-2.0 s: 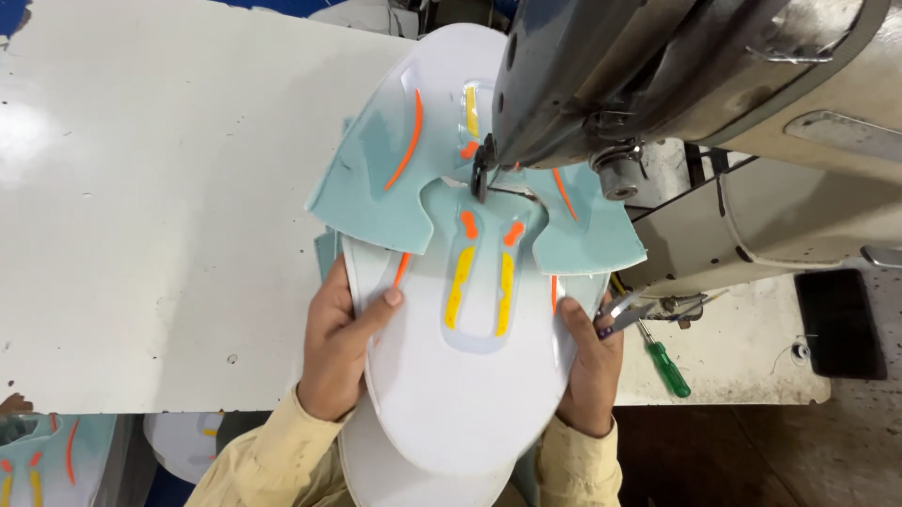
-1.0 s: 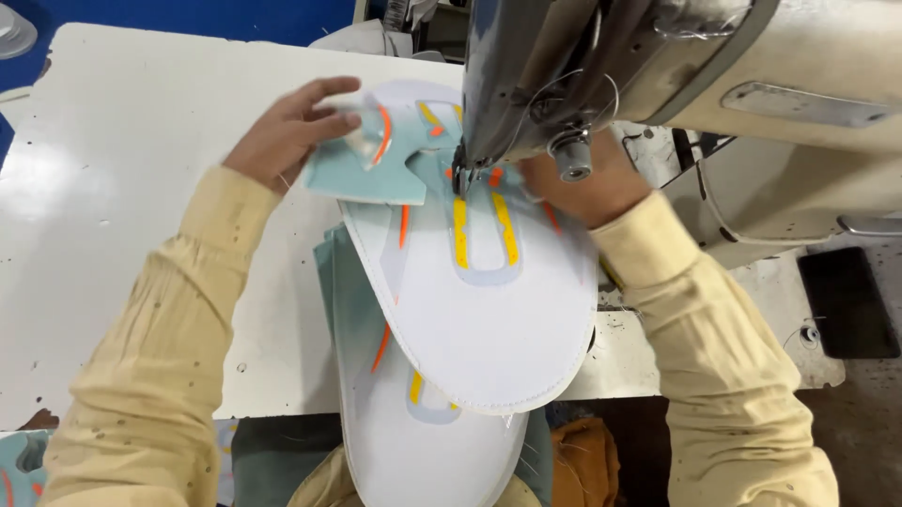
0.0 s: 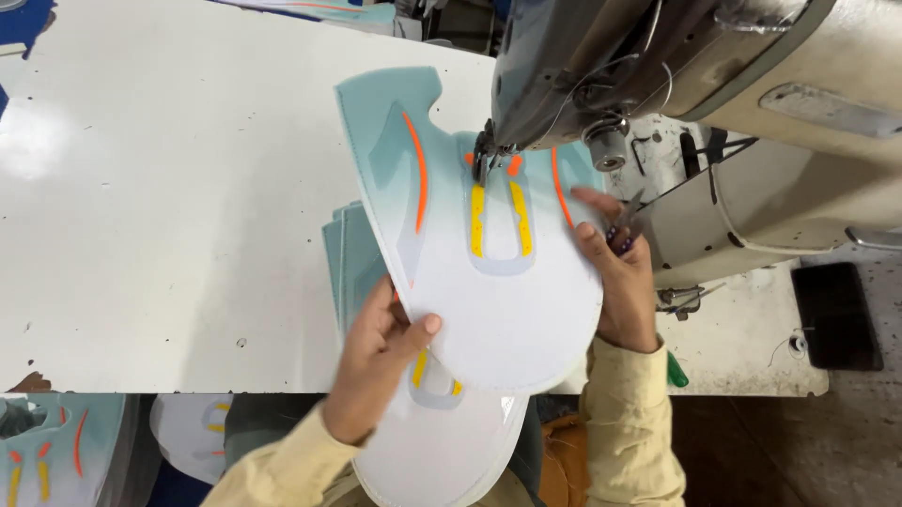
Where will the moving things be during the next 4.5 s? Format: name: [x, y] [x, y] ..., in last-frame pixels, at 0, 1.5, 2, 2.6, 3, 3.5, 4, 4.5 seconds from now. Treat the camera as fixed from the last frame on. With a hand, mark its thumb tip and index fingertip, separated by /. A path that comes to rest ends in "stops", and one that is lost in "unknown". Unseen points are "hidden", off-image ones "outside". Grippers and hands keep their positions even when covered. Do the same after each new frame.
white and teal shoe upper: [500, 230] [509, 172] [504, 184] [498, 192] [489, 142] [470, 102] stops
white and teal shoe upper: [437, 397] [437, 397] [437, 397] [437, 397] [437, 397] [442, 356] [479, 298] [483, 269]
thread snips with dark handles: [623, 225] [635, 328] [561, 330] [628, 274] [620, 288] [611, 305] [602, 322] [614, 287]
left hand: [434, 319]/[429, 276] [427, 243]/[430, 221] [453, 298]/[453, 254] [361, 265]/[352, 224] [352, 210]/[348, 179] [392, 382]/[338, 312] [387, 320]/[369, 262] [409, 279]/[403, 234]
right hand: [582, 226]/[585, 189] [586, 303]/[574, 292] [529, 312]/[544, 275] [585, 267]/[583, 267] [618, 213]/[602, 212] [524, 399]/[546, 362] [563, 316]/[551, 292] [568, 281]/[568, 258]

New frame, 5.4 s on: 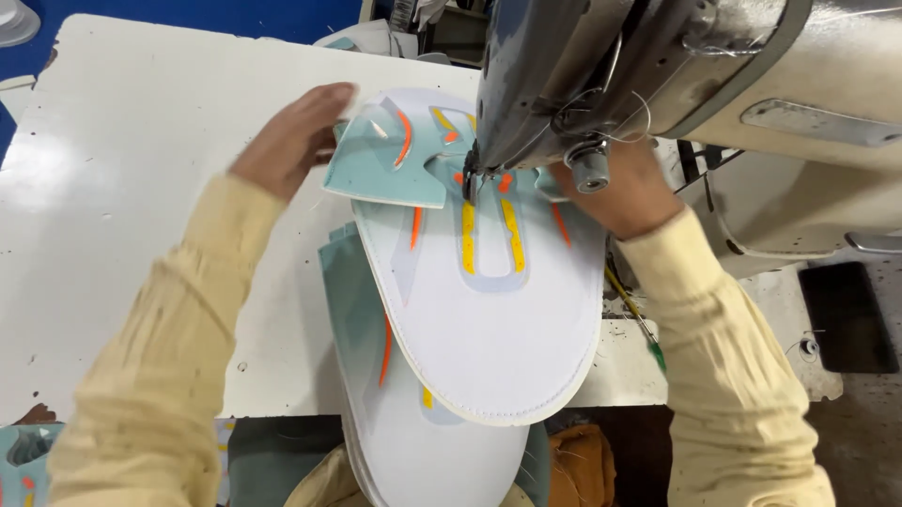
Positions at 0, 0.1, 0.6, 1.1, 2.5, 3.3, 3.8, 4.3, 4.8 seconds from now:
white and teal shoe upper: [454, 130] [449, 123] [435, 59] [266, 90] stops
white and teal shoe upper: [490, 246] [490, 246] [490, 246] [495, 253] [493, 202] [510, 198] [510, 208] [510, 232] [495, 241]
thread snips with dark handles: hidden hidden hidden hidden [616, 208] [571, 322] [552, 359] [531, 397] [587, 325]
left hand: [338, 96]/[359, 93] [370, 123]/[378, 91] [344, 91]/[335, 41] [273, 302]/[280, 284] [439, 257]/[435, 217] [475, 305]/[474, 285] [418, 257]/[430, 241] [472, 365]/[471, 325] [362, 305]/[360, 273]
right hand: [556, 160]/[551, 142] [529, 159]/[524, 136] [533, 144]/[529, 119] [612, 297]/[597, 281] [565, 202]/[564, 179] [523, 303]/[541, 273] [576, 294]/[587, 259] [523, 384]/[531, 337] [595, 306]/[603, 287]

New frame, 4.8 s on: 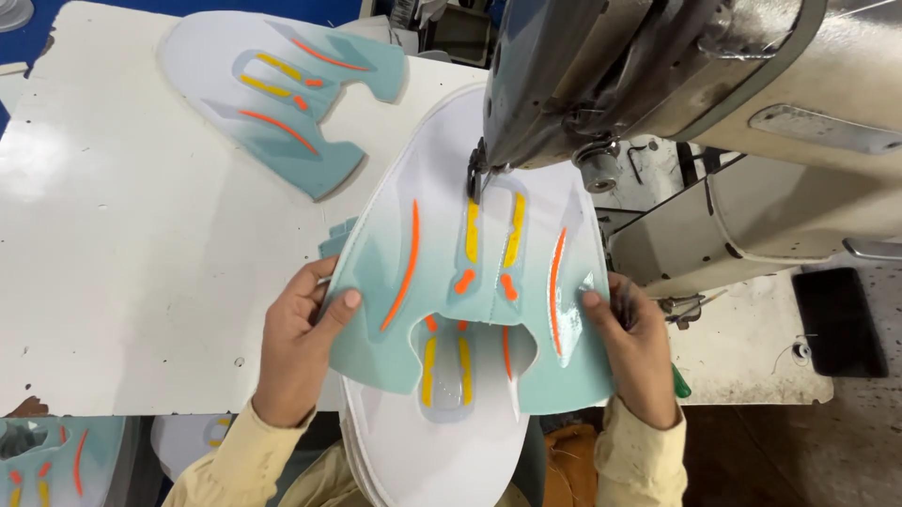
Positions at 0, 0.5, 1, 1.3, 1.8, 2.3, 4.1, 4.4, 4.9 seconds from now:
white and teal shoe upper: [493, 228] [495, 171] [468, 140] [468, 140] [468, 140] [468, 140] [468, 140] hidden hidden
white and teal shoe upper: [447, 376] [447, 376] [451, 374] [446, 387] [471, 324] [479, 267] [487, 242] [496, 256] [492, 252]
thread snips with dark handles: [585, 316] [639, 248] [556, 420] [584, 426] [622, 335] [619, 274] hidden hidden hidden
left hand: [358, 293]/[357, 262] [358, 228]/[361, 199] [385, 396]/[337, 336] [384, 419]/[328, 358] [396, 326]/[386, 270] [409, 275]/[389, 222] [417, 317]/[412, 260] [431, 307]/[419, 251] [433, 300]/[411, 242]
right hand: [593, 297]/[601, 279] [597, 237]/[590, 226] [524, 403]/[553, 372] [537, 411]/[562, 374] [564, 324]/[583, 275] [568, 263]/[578, 228] [884, 279]/[858, 291] [781, 251]/[826, 235] [568, 285]/[552, 253]

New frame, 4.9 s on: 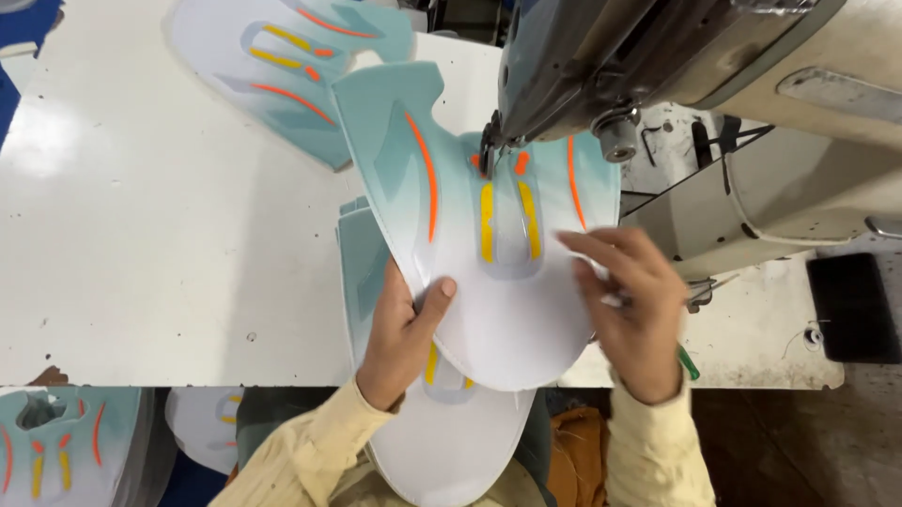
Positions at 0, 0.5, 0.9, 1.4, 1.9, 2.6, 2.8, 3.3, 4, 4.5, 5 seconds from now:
white and teal shoe upper: [509, 231] [498, 233] [500, 234] [500, 236] [495, 236] [499, 237] [500, 241] [500, 236] [496, 232] [505, 239] [505, 186]
thread snips with dark handles: hidden [512, 241] [518, 252] [509, 238] [530, 270] [475, 269] [483, 275] [502, 291] [574, 275] [625, 265] [629, 205]
left hand: [448, 282]/[425, 226] [440, 286]/[421, 229] [441, 286]/[420, 233] [443, 284]/[429, 240] [438, 285]/[426, 243] [433, 281]/[417, 239] [434, 280]/[418, 244] [435, 284]/[419, 246] [435, 284]/[421, 234] [440, 281]/[424, 232] [446, 217]/[433, 180]
right hand: [579, 267]/[565, 235] [486, 250]/[506, 239] [492, 247]/[502, 234] [496, 239]/[505, 234] [510, 265]/[521, 253] [472, 279]/[487, 271] [474, 254]/[477, 269] [513, 270]/[486, 259] [655, 247]/[654, 225] [568, 250]/[573, 225] [573, 194]/[577, 174]

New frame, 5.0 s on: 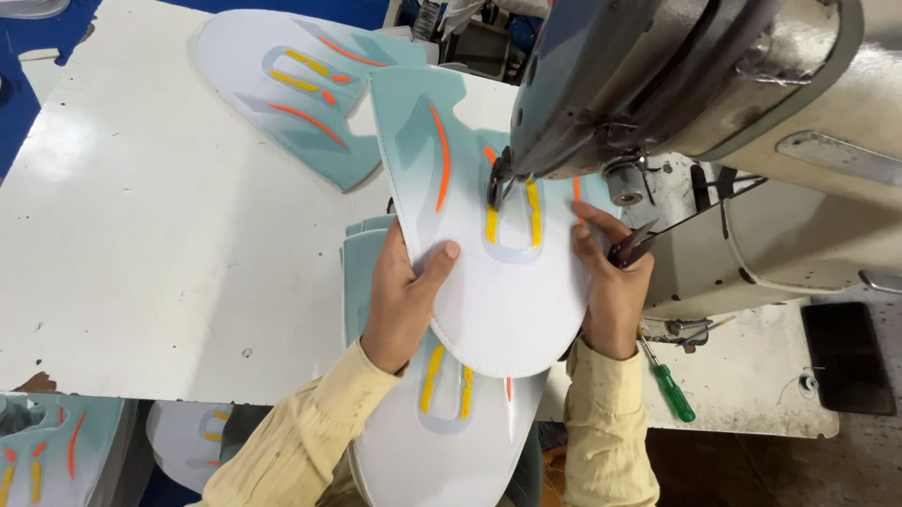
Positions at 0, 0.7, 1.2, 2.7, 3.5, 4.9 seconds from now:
white and teal shoe upper: [513, 220] [523, 197] [532, 221] [509, 189] [492, 162] [487, 142]
white and teal shoe upper: [447, 389] [447, 389] [447, 389] [447, 389] [465, 353] [507, 259]
thread snips with dark handles: [631, 245] [622, 271] [644, 389] [642, 254] [580, 400] hidden
left hand: [454, 246]/[444, 209] [428, 188]/[442, 174] [445, 270]/[456, 254] [377, 225]/[375, 192] [397, 386]/[358, 309] [349, 89]/[369, 87]
right hand: [578, 230]/[583, 211] [574, 247]/[583, 224] [613, 346]/[608, 328] [615, 254]/[601, 250] [536, 386]/[558, 349] [635, 191]/[639, 185]

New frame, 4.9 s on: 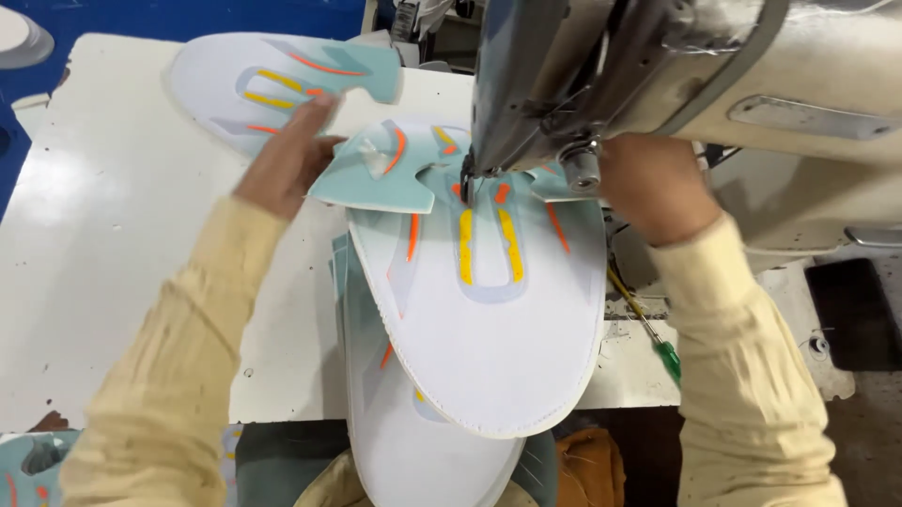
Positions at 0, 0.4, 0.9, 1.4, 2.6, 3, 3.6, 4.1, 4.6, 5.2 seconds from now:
white and teal shoe upper: [454, 141] [470, 71] [314, 73] stops
white and teal shoe upper: [489, 253] [489, 253] [489, 253] [501, 261] [496, 197] [517, 204] [503, 214] [492, 240] [486, 223] [474, 160]
thread snips with dark handles: hidden hidden hidden [621, 260] [613, 231] [555, 348] [588, 360] [618, 372] [632, 299] [620, 347]
left hand: [313, 102]/[335, 97] [375, 112]/[375, 43] [342, 208]/[308, 165] [449, 339]/[430, 290] [410, 216]/[416, 189] [463, 301]/[459, 271] [418, 270]/[424, 244] [390, 347]/[387, 311] [348, 278]/[344, 246] [291, 272]/[307, 247]
right hand: [613, 172]/[617, 166] [508, 145]/[497, 102] [584, 198]/[615, 166] [560, 252]/[562, 226] [562, 217]/[569, 194] [521, 326]/[548, 279] [545, 311]/[560, 271] [593, 344]/[591, 323] [586, 282]/[591, 274] [584, 334]/[579, 319]

